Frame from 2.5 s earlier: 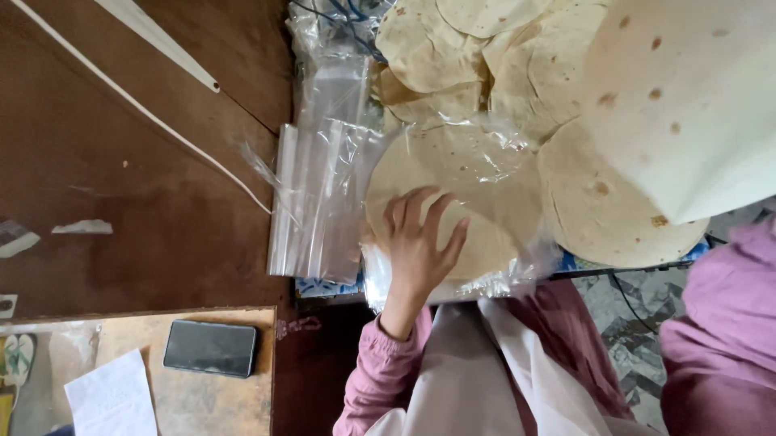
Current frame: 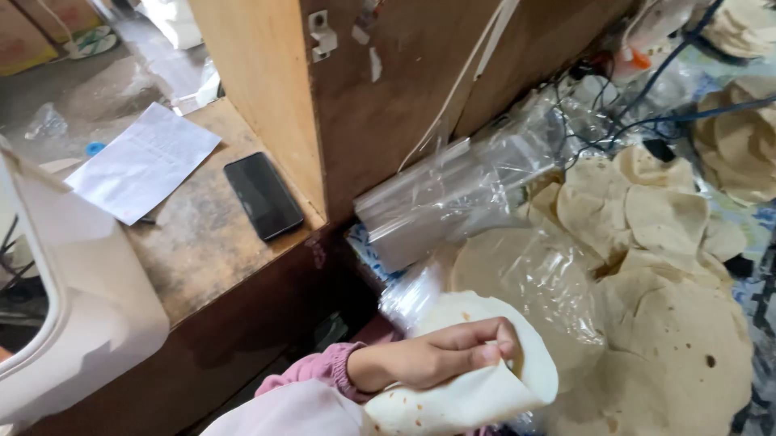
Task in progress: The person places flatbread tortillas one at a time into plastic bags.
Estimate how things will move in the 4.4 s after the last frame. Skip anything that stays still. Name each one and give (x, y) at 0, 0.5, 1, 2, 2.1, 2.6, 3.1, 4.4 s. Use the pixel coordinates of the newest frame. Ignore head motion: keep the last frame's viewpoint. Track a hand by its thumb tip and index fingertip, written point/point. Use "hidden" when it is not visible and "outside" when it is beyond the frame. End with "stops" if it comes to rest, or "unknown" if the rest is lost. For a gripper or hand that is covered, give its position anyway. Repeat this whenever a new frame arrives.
round tortilla with brown spots: (473, 375) (578, 394) (719, 419) (543, 313) stops
clear plastic bag: hidden hidden hidden hidden hidden (451, 234) (536, 425) (568, 305)
left hand: (492, 346)/(500, 359) outside (645, 310)/(671, 293) (466, 289)/(480, 285) (460, 272)/(471, 264) (456, 244)/(455, 242) (452, 351)/(467, 358) (498, 267)/(500, 270)

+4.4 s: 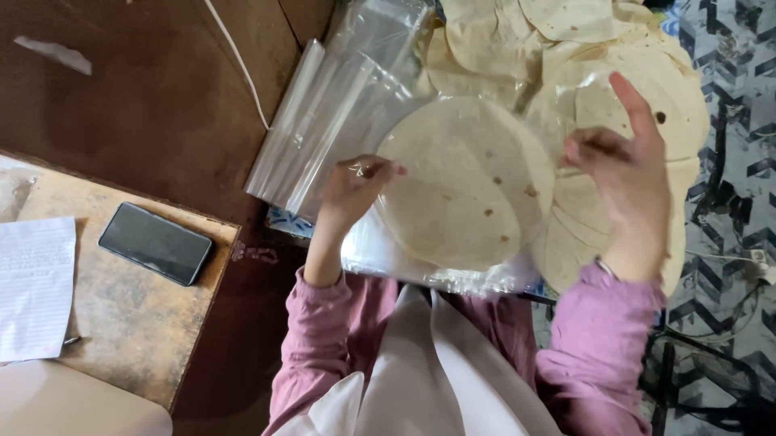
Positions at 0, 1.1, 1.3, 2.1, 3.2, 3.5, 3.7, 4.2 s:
pale round tortilla: (612, 224) (612, 224) (612, 224) (612, 224) (623, 230) (642, 255) (648, 247) (664, 255)
clear plastic bag: (473, 163) (468, 174) (467, 175) (463, 186) (471, 176) stops
left hand: (390, 168)/(396, 169) (375, 206)/(374, 207) (372, 209)/(373, 205) (458, 199)/(418, 131) (446, 187)/(392, 114) (449, 189)/(403, 114) (452, 166)/(419, 114) (542, 298)/(549, 222)
right hand: (570, 156)/(603, 85) (544, 232)/(571, 184) (544, 235)/(567, 190) (490, 183)/(520, 132) (590, 164)/(616, 140) (594, 237)/(651, 208) (586, 275)/(619, 225) (705, 259)/(684, 276)

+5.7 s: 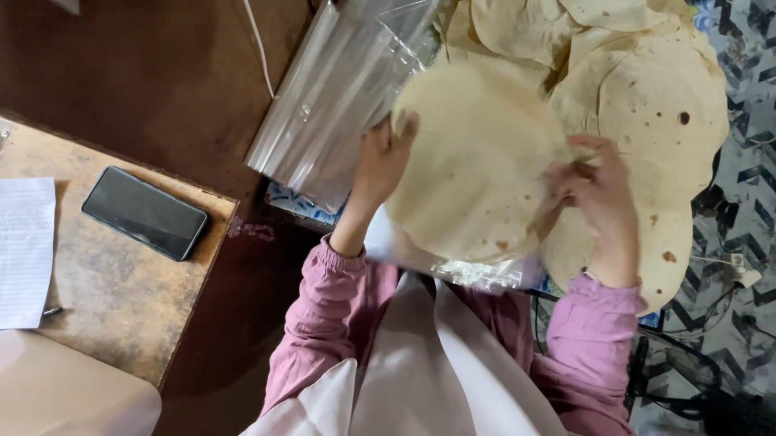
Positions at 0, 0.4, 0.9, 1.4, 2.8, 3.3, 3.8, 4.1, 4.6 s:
pale round tortilla: (477, 161) (478, 170) (483, 175) stops
clear plastic bag: hidden hidden hidden (346, 114) (339, 113) (358, 109) (369, 127) (418, 129) (525, 122)
left hand: (410, 120)/(411, 121) (411, 133)/(409, 103) (421, 144)/(391, 94) (379, 149)/(350, 105) (278, 100)/(289, 100) (362, 122)/(322, 71) (352, 112)/(319, 69) (332, 128)/(336, 121) (353, 120)/(334, 88)
right hand: (572, 170)/(582, 141) (570, 175)/(571, 161) (562, 182)/(574, 145) (483, 204)/(501, 157) (390, 137)/(380, 99) (334, 71)/(338, 75) (338, 74)/(357, 97) (400, 20)/(391, 39) outside/(605, 5)

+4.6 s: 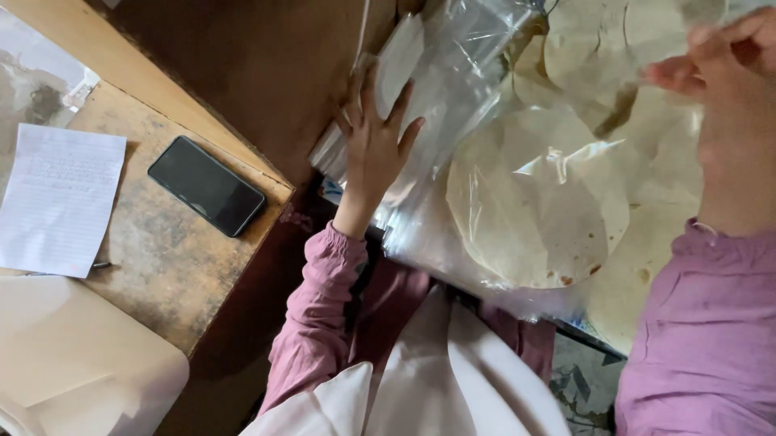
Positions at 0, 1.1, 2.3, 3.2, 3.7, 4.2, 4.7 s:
round tortilla with dark blotches: (637, 272) (637, 272) (637, 272) (683, 293) (685, 294) (703, 296) (712, 302)
clear plastic bag: (594, 151) (595, 183) (548, 184) (574, 195) stops
left hand: (424, 123)/(413, 89) (475, 208)/(515, 141) (459, 137)/(447, 128) (392, 160)/(411, 145) (370, 141)/(398, 130) (378, 147)/(397, 136) (412, 171)/(420, 160)
right hand: (712, 41)/(703, 52) (681, 145)/(635, 126) (662, 209)/(685, 176) (728, 284)/(754, 271) (732, 286)/(750, 278) (696, 280)/(723, 283) (729, 261)/(754, 243)

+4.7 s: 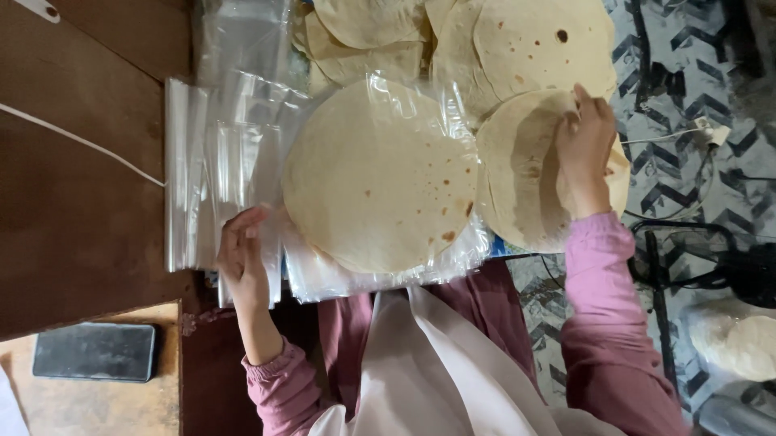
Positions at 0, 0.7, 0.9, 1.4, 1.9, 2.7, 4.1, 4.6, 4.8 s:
round tortilla with dark blotches: (560, 172) (560, 169) (553, 172) (533, 167) (536, 191) (517, 185) (333, 183) (331, 198) (331, 198)
left hand: (251, 229)/(255, 213) (241, 249)/(245, 235) (244, 244)/(250, 233) (259, 251)/(262, 240) (341, 283)/(344, 272) (363, 310)/(320, 246) (309, 203)/(265, 170) (304, 204)/(263, 188) (261, 197)/(224, 182)
right hand: (573, 116)/(578, 89) (553, 129)/(551, 118) (534, 138)/(543, 117) (544, 210)/(537, 197) (569, 196)/(557, 186) (574, 233)/(547, 262) (452, 149)/(454, 84) (424, 163)/(422, 110) (393, 181)/(392, 130)

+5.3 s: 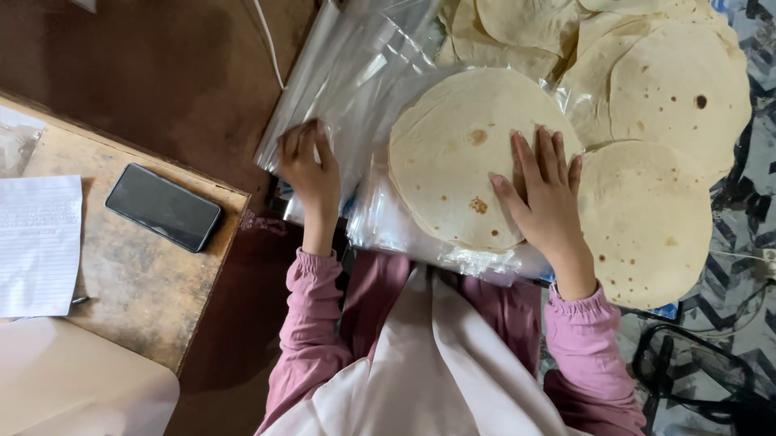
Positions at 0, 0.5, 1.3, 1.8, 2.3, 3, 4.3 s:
clear plastic bag: (346, 121) (401, 137) (483, 165) (485, 192) (483, 191) (711, 235) (507, 156)
left hand: (324, 130)/(325, 127) (436, 191)/(425, 190) (363, 137)/(349, 103) (492, 281)/(496, 202) (368, 140)/(370, 131) (387, 148)/(370, 103) (434, 165)/(440, 158)
right hand: (496, 181)/(517, 135) (457, 183)/(447, 176) (590, 122)/(587, 132) (521, 206)/(549, 205) (606, 186)/(617, 201) outside (565, 190)/(516, 173)

